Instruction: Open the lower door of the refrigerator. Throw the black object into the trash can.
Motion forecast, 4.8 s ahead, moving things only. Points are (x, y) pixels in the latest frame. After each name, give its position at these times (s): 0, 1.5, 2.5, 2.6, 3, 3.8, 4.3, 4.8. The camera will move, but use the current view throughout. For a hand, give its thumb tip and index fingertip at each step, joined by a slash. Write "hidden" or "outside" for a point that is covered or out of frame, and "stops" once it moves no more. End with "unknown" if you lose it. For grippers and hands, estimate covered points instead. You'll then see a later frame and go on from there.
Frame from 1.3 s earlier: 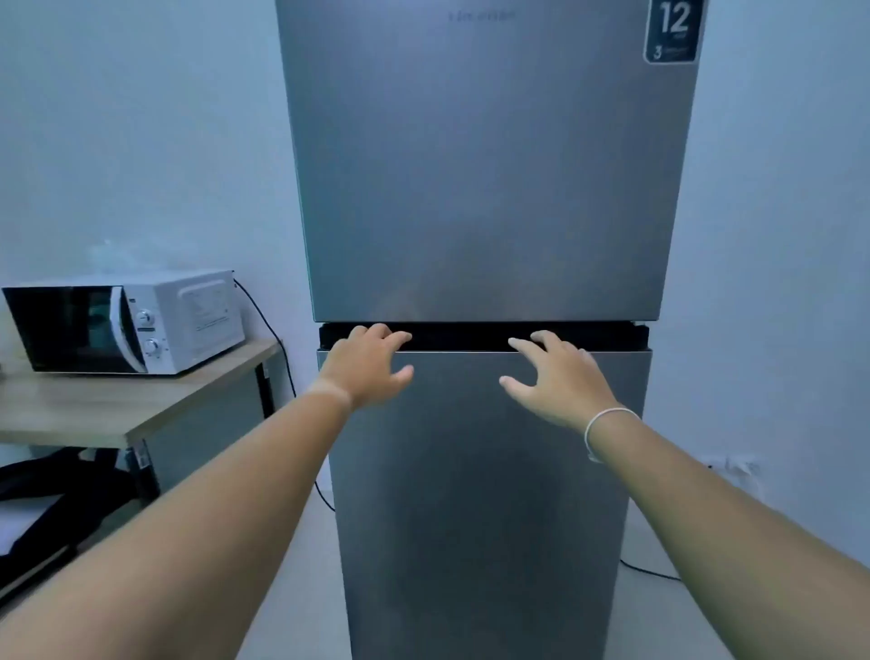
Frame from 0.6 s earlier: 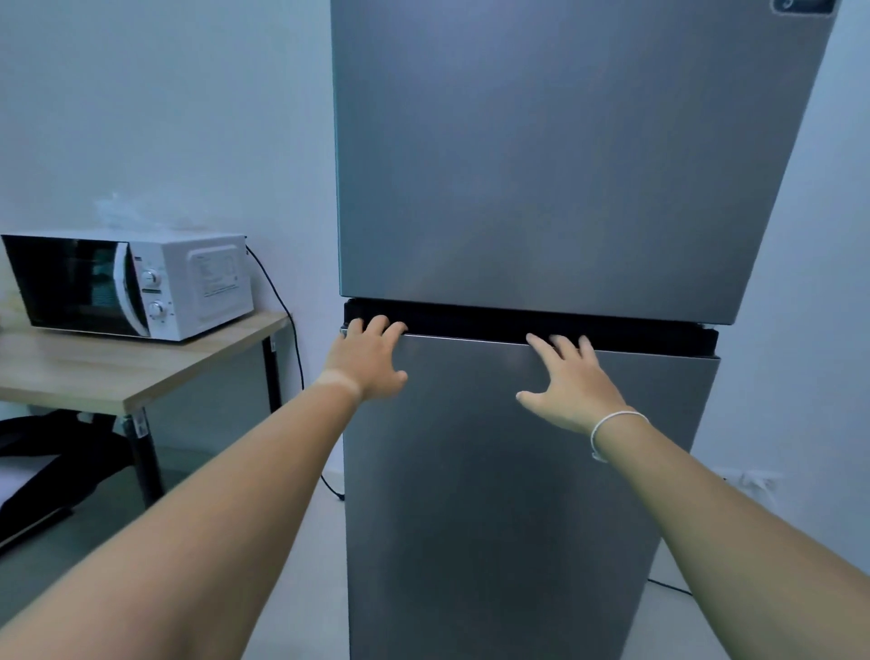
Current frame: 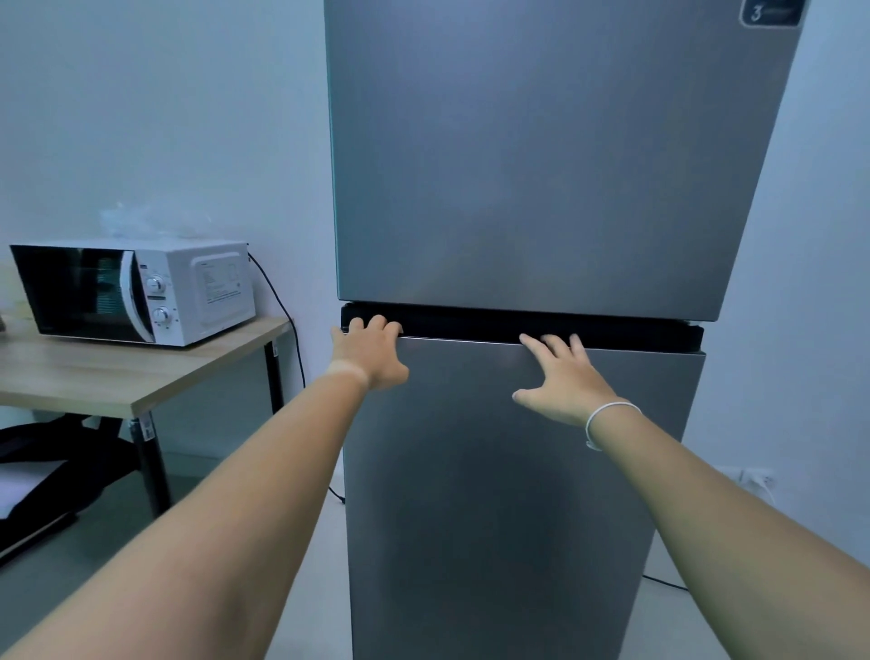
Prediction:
grey lower refrigerator door: (506, 497) outside outside outside outside (798, 634) stops
left hand: (393, 366)/(395, 331) (748, 627)/(678, 546) outside outside outside outside outside/(461, 606) (443, 588)/(440, 526)
right hand: (519, 389)/(523, 330) outside/(694, 532) outside unknown

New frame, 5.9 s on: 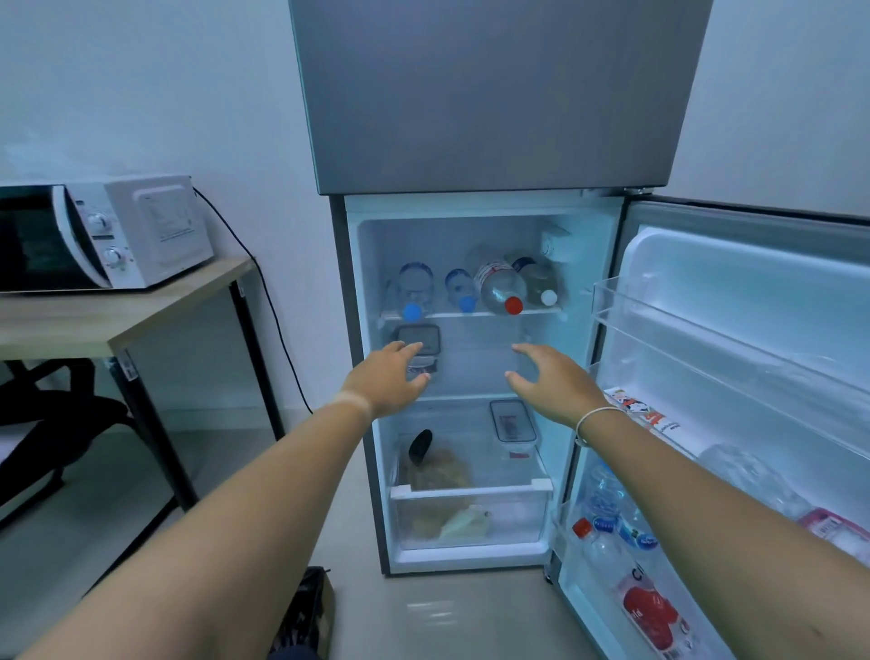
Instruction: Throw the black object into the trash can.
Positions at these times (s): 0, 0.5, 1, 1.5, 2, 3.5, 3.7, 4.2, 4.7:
black oblong object: (420, 445) (420, 445) (420, 445) (420, 440) (421, 445) (321, 521) (278, 556) (236, 648) hidden
left hand: (427, 371)/(419, 338) (422, 404)/(412, 378) (413, 441)/(412, 432) (411, 448)/(411, 447) (412, 450)/(415, 454) (309, 534)/(313, 522) (260, 568)/(269, 558) (236, 571)/(240, 567) (339, 463)/(340, 463)
right hand: (508, 371)/(513, 343) (489, 410)/(493, 386) (444, 448)/(453, 436) (441, 452)/(442, 444) (430, 452)/(430, 445) (335, 540)/(328, 522) (291, 574)/(286, 557) (268, 575)/(263, 566) (401, 469)/(393, 458)

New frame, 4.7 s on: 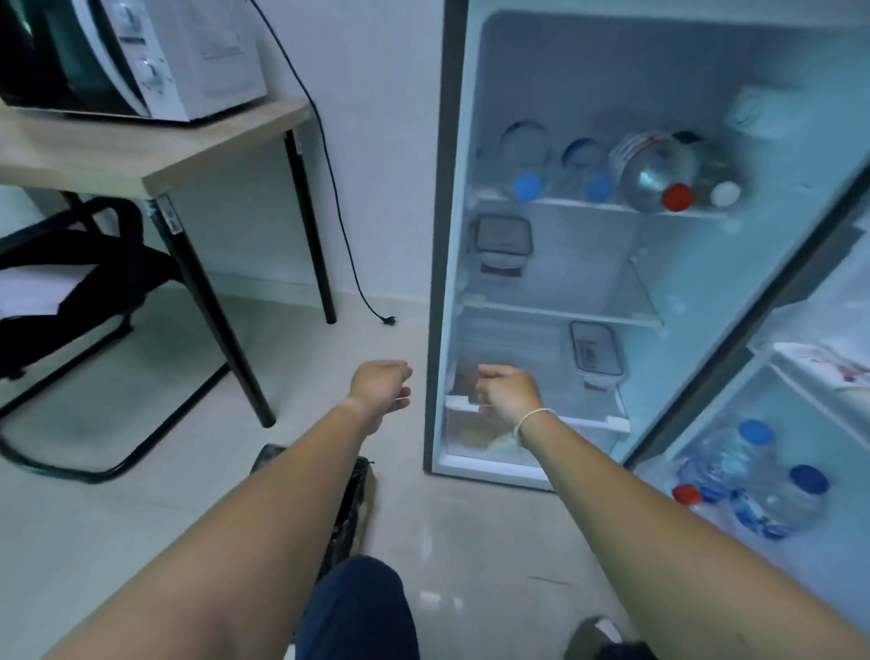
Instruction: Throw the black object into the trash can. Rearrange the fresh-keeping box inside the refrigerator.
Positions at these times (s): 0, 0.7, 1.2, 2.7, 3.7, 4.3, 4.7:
long clear lidded food box: (595, 354) (595, 354) (595, 354) (601, 347) (583, 354) (600, 293) (598, 272)
left hand: (409, 370)/(409, 369) (552, 331)/(549, 323) (563, 323)/(552, 312) (586, 356)/(564, 357) (561, 389)/(560, 392) (569, 322)/(566, 330) (568, 294)/(559, 305)
right hand: (482, 389)/(471, 373) (639, 373)/(627, 353) (650, 366)/(642, 348) (609, 372)/(615, 384) (589, 396)/(602, 398) (601, 336)/(616, 342) (599, 309)/(609, 318)

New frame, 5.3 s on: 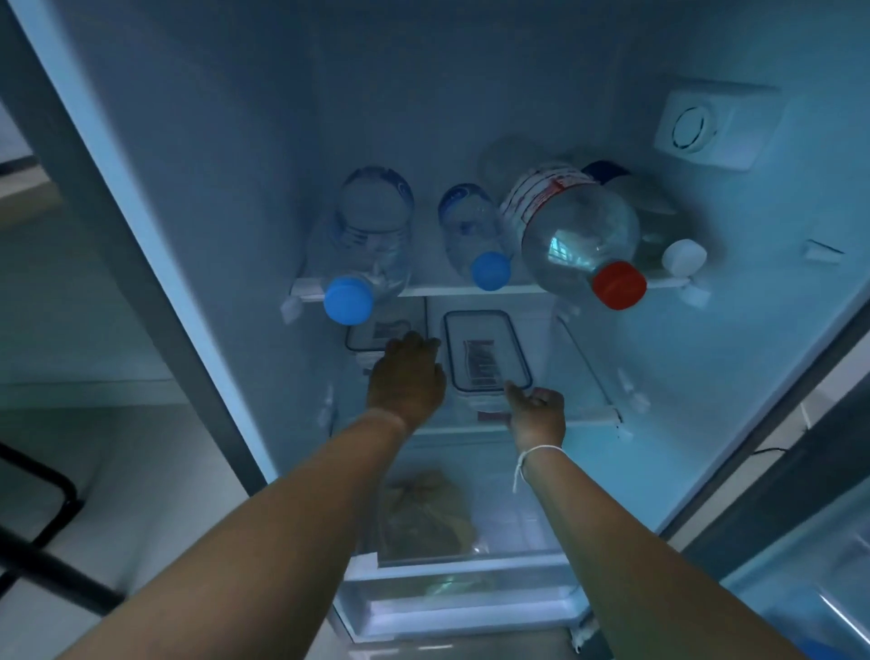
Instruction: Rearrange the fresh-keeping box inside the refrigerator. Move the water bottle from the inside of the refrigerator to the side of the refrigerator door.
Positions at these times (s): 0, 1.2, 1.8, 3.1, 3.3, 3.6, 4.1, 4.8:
long clear lidded food box: (487, 358) (474, 337) (468, 327) stops
small water bottle with light blue cap: (474, 235) (474, 235) (474, 235) (468, 227) (466, 230) (468, 246) (469, 254) (691, 432)
left hand: (437, 360)/(434, 332) (422, 386)/(411, 331) (412, 397)/(407, 341) (372, 298)/(376, 227) (379, 297)/(382, 222) (379, 295)/(386, 221) (377, 306)/(383, 220) (553, 394)/(564, 276)
right hand: (505, 381)/(524, 395) (487, 339)/(506, 351) (492, 360)/(511, 369) (483, 278)/(491, 249) (463, 280)/(484, 246) (445, 300)/(490, 259) (455, 296)/(493, 224) (859, 457)/(857, 357)

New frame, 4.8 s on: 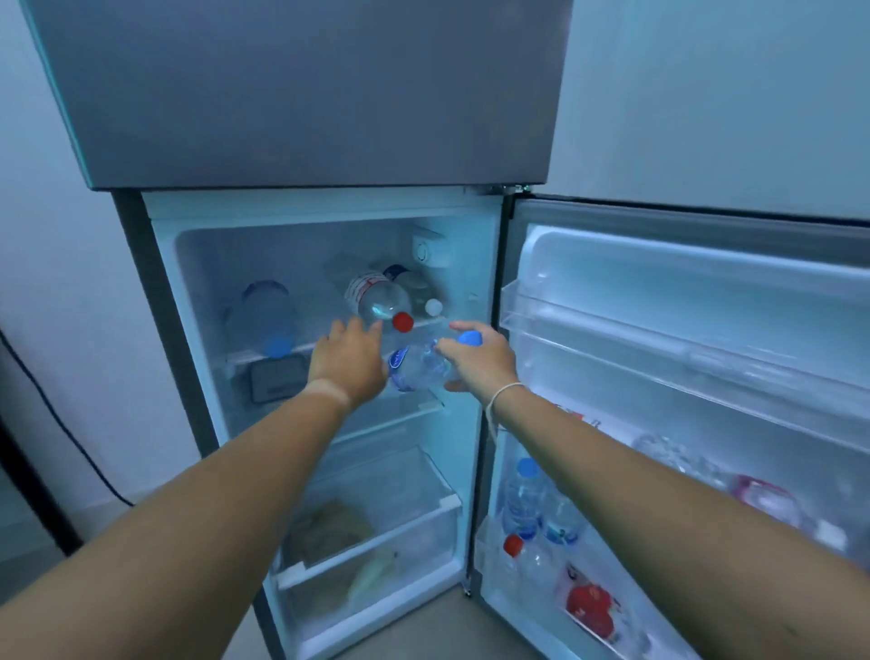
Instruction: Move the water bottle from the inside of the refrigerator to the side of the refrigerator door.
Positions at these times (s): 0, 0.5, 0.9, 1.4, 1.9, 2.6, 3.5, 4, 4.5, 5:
small water bottle with light blue cap: (427, 363) (547, 482) (648, 585) (699, 630) (711, 619) (708, 637) (702, 639) (653, 587) (654, 593) (673, 609)
small bottle with red cap and red label: (578, 596) (578, 596) (578, 596) (578, 596) (578, 596) (596, 604) (605, 597) (608, 569) stops
left hand: (376, 356)/(373, 319) (499, 403)/(511, 369) (567, 467)/(569, 453) (559, 542)/(565, 527) (538, 571)/(545, 538) (554, 563)/(545, 537) (560, 559)/(558, 548) (624, 529)/(628, 520) (622, 528)/(631, 510) (608, 509)/(600, 521)
right hand: (438, 343)/(444, 324) (553, 428)/(558, 412) (643, 526)/(635, 496) (687, 598)/(683, 561) (695, 582)/(702, 566) (699, 604)/(705, 585) (699, 601)/(699, 581) (654, 557)/(647, 545) (663, 566)/(661, 549) (649, 550)/(642, 540)

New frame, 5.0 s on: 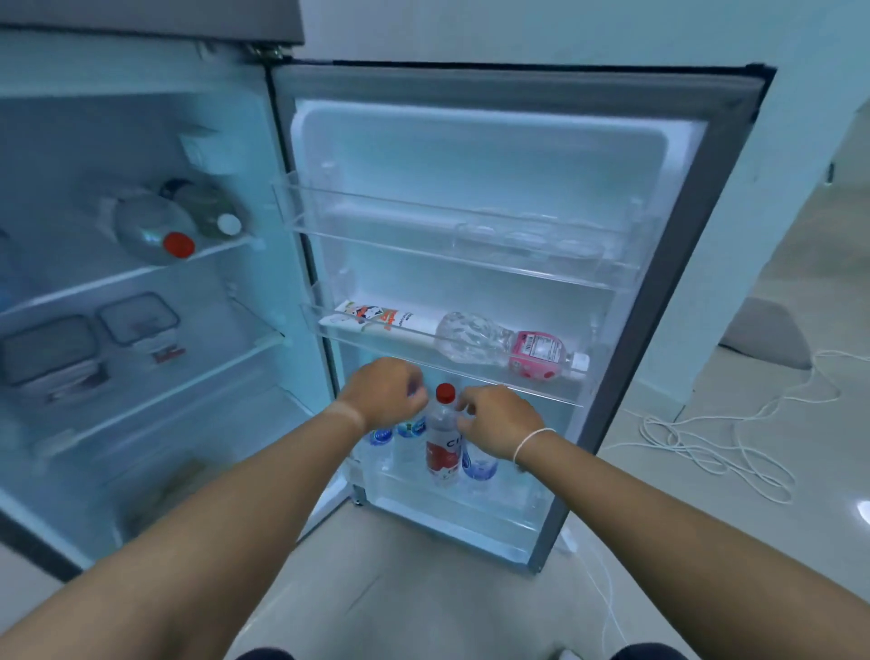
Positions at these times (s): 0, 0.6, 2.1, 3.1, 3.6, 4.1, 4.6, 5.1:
clear bottle with pink label: (508, 347) (501, 342) (524, 493) (511, 471) (515, 483) (515, 483) hidden hidden
left hand: (421, 389)/(416, 402) (413, 344)/(408, 321) (378, 351)/(406, 313) (382, 364)/(405, 313) (384, 364)/(406, 310) (331, 367)/(350, 312) (112, 337)/(114, 275) outside
right hand: (455, 413)/(454, 407) (514, 343)/(531, 325) (533, 498)/(537, 479) (515, 454)/(513, 438) (495, 434)/(492, 410) (412, 412)/(406, 384) (251, 357)/(254, 319) (138, 274)/(123, 223)

